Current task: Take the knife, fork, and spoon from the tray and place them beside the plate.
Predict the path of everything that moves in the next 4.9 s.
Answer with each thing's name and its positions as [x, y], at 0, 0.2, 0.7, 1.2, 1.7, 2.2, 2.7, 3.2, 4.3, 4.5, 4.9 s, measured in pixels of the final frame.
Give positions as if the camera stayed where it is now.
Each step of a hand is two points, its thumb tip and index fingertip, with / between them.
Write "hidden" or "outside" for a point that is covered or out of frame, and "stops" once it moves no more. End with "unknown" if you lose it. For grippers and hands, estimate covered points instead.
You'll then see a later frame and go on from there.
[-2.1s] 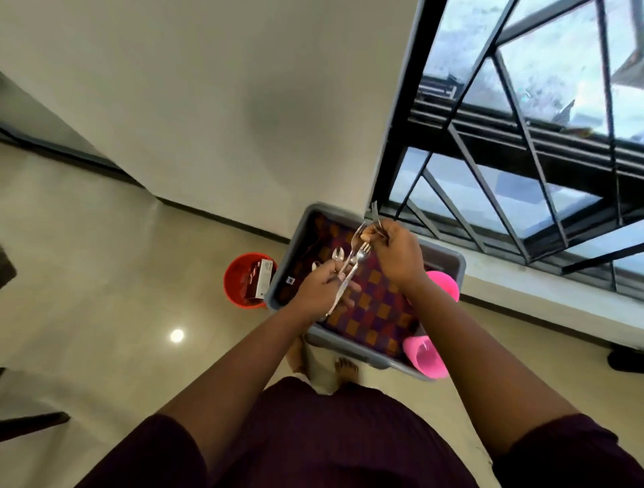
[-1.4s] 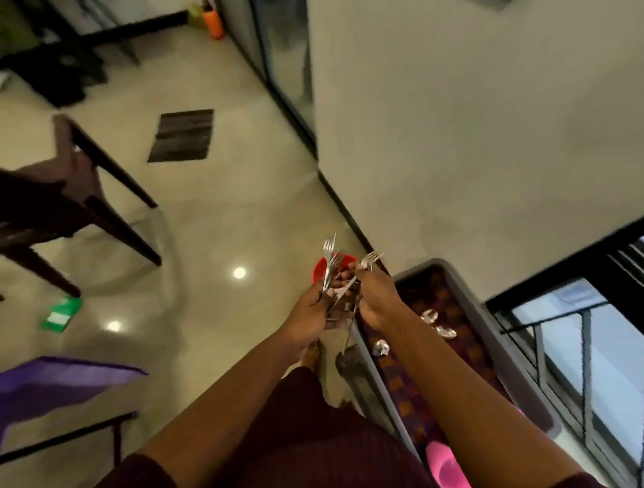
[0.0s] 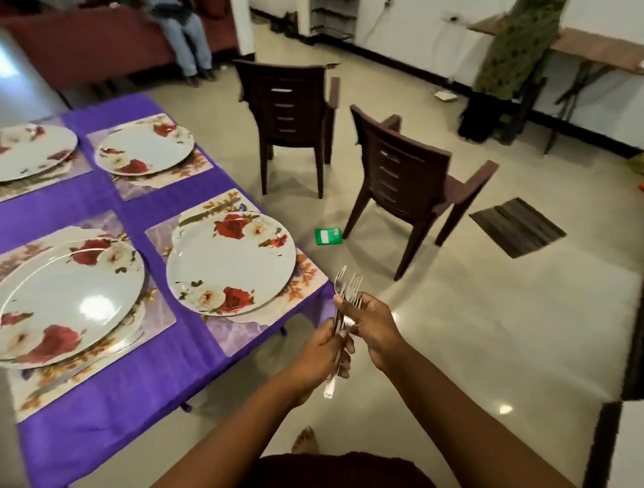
steel fork: [347, 317] [296, 322] [241, 314] [286, 260] [274, 226] [267, 254] [280, 289] [275, 295] [278, 294] [278, 294] hidden
steel fork: [337, 307] [274, 296] [207, 308] [264, 261] [259, 229] [250, 268] [297, 305] [286, 305] [232, 232] [214, 195] [206, 171]
left hand: [345, 325]/[355, 335] [288, 319]/[300, 312] [232, 307]/[233, 296] [291, 257]/[286, 253] [274, 222]/[270, 218] [267, 262]/[261, 254] [305, 293]/[298, 291] [293, 290]/[288, 290] [245, 219]/[239, 217] [228, 185]/[222, 184] [210, 165]/[207, 164]
right hand: [335, 299]/[335, 299] [281, 296]/[280, 307] [247, 307]/[242, 313] [317, 262]/[311, 258] [299, 212]/[299, 215] [287, 235]/[280, 240] [302, 266]/[298, 269] [299, 270]/[296, 282] [258, 218]/[256, 219] [245, 191]/[243, 192] [224, 149]/[221, 148]

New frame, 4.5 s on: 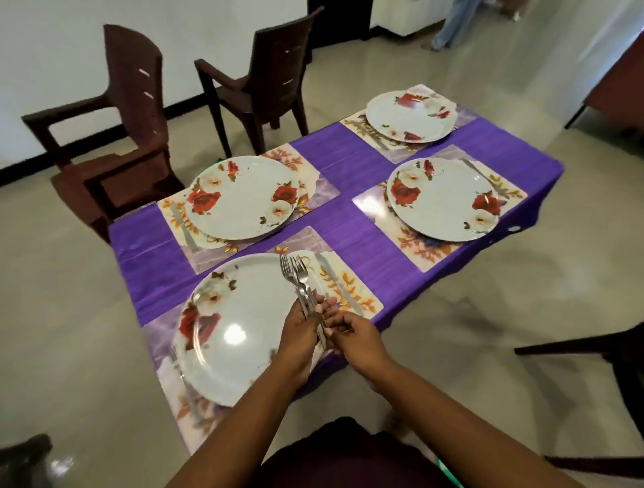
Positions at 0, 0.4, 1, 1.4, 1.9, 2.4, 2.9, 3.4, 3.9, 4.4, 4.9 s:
steel fork: hidden [417, 263] [407, 237] [402, 234] stops
steel fork: hidden hidden hidden hidden hidden hidden [552, 151] [552, 110] [520, 96] [529, 67] [478, 71]
steel fork: [302, 288] [379, 271] [384, 247] [376, 223] [387, 206] [449, 183] [529, 135] [530, 91] [496, 86] [512, 71] [474, 87]
left hand: [324, 303]/[331, 294] [395, 274]/[399, 270] [395, 246]/[398, 243] [388, 224]/[390, 222] [398, 210]/[401, 205] [464, 184]/[466, 183] [542, 146]/[544, 147] [542, 98]/[542, 99] [508, 96]/[506, 93] [519, 78]/[523, 78] [479, 89]/[479, 90]
right hand: [335, 330]/[329, 326] [444, 288]/[439, 283] [429, 253]/[426, 253] [424, 249]/[425, 245] [436, 251]/[424, 239] [484, 192]/[484, 205] [572, 167]/[571, 169] [567, 121]/[569, 120] [535, 97]/[535, 97] [529, 63]/[527, 65] [467, 62]/[468, 61]

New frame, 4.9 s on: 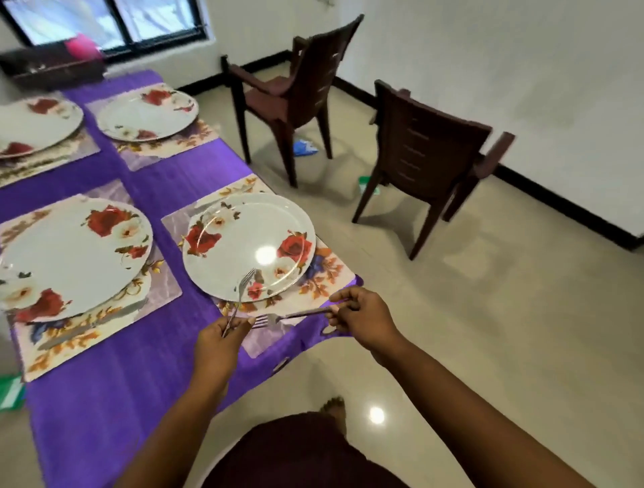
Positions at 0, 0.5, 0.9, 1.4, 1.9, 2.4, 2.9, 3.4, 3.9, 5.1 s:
steel fork: [292, 316] [291, 294] [291, 292] [299, 284] [291, 288] [291, 288] hidden hidden hidden hidden
steel fork: [238, 300] [242, 290] [252, 292] [261, 260] [333, 170] [307, 129] [257, 93] [189, 99] [169, 108] [164, 89]
left hand: [251, 318]/[252, 321] [252, 312]/[256, 321] [256, 316]/[260, 316] [262, 289]/[264, 289] [335, 183]/[333, 187] [290, 151]/[290, 154] [241, 118]/[229, 126] [178, 134]/[170, 135] [161, 145]/[152, 147] [145, 114]/[136, 110]
right hand: [339, 308]/[333, 305] [324, 280]/[320, 276] [323, 278]/[315, 267] [334, 269]/[327, 267] [344, 189]/[344, 192] [323, 152]/[319, 155] [272, 112]/[273, 114] [215, 122]/[209, 121] [201, 127]/[191, 131] [195, 103]/[197, 107]

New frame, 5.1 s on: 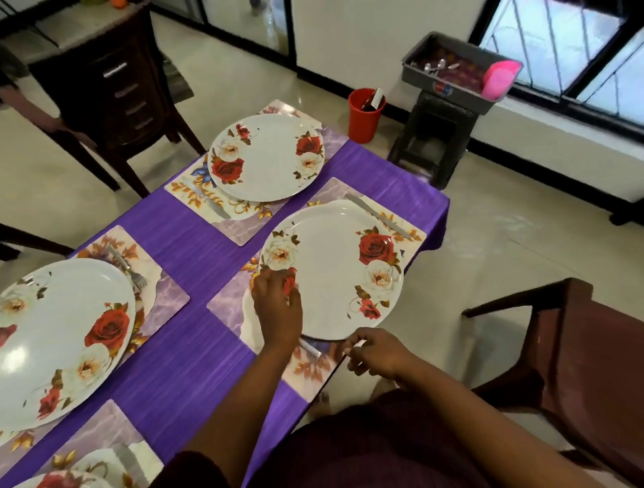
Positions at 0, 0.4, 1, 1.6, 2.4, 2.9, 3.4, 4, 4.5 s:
steel spoon: hidden hidden hidden [448, 65] [448, 65] [448, 65] [454, 66] [461, 69] [471, 6]
steel spoon: hidden hidden [434, 70] [434, 70] [434, 70] [434, 70] [439, 72] [446, 70] [469, 3]
left hand: [297, 285]/[293, 272] [410, 232]/[408, 213] [495, 164]/[500, 140] [496, 78]/[488, 60] [465, 49]/[459, 44] [442, 71]/[428, 71] [438, 76]/[433, 77] [444, 71]/[440, 75] [471, 3]/[474, 3]
right hand: [352, 350]/[350, 352] [429, 280]/[426, 286] [530, 170]/[527, 159] [534, 84]/[532, 76] [486, 37]/[484, 36] [443, 62]/[442, 60] [447, 68]/[447, 72] [462, 76]/[460, 70] [468, 17]/[465, 18]

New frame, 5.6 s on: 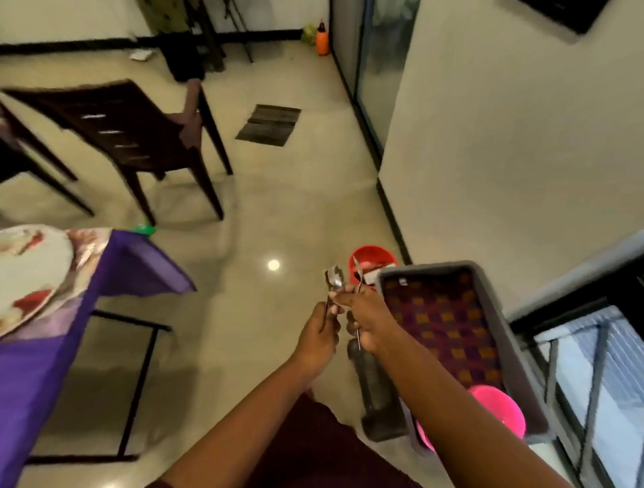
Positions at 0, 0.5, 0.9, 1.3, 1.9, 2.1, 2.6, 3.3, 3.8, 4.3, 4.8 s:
steel spoon: [359, 297] [176, 352] outside outside outside outside outside outside stops
steel spoon: [331, 293] [139, 370] outside outside outside outside outside outside outside outside outside
left hand: [328, 310]/[337, 315] [159, 409]/[159, 401] outside outside outside outside outside outside outside outside outside
right hand: [328, 299]/[329, 298] [171, 329]/[149, 355] outside outside outside outside outside outside outside outside outside

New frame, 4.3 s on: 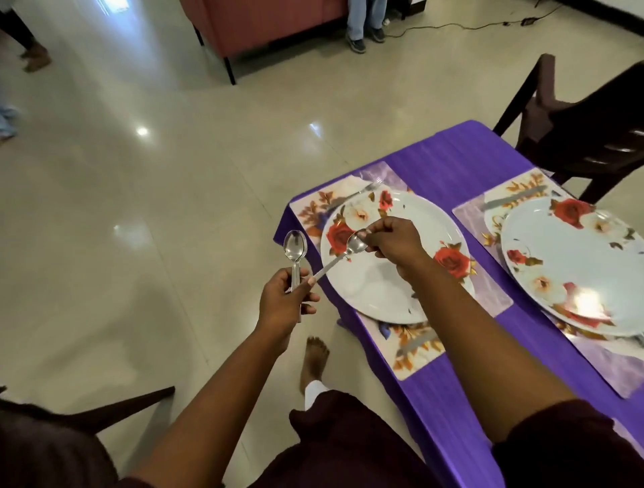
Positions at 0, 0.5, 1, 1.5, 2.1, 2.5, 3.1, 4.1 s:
steel spoon: [338, 259] [337, 183] [343, 185] [352, 181] stops
steel spoon: hidden hidden hidden hidden hidden [341, 84] [446, 43] [608, 123]
steel spoon: [296, 267] [303, 174] [316, 179] [316, 155] [284, 100] [336, 81] [449, 23] [631, 110]
left hand: [311, 278]/[310, 275] [307, 188]/[307, 185] [316, 190]/[316, 189] [311, 158]/[314, 167] [278, 103]/[279, 110] [337, 79]/[334, 83] [441, 25]/[440, 29] [618, 105]/[619, 107]
right hand: [360, 237]/[365, 235] [360, 163]/[362, 163] [369, 168]/[368, 165] [347, 136]/[346, 147] [300, 101]/[299, 109] [356, 79]/[355, 90] [463, 36]/[457, 48] [614, 131]/[608, 131]

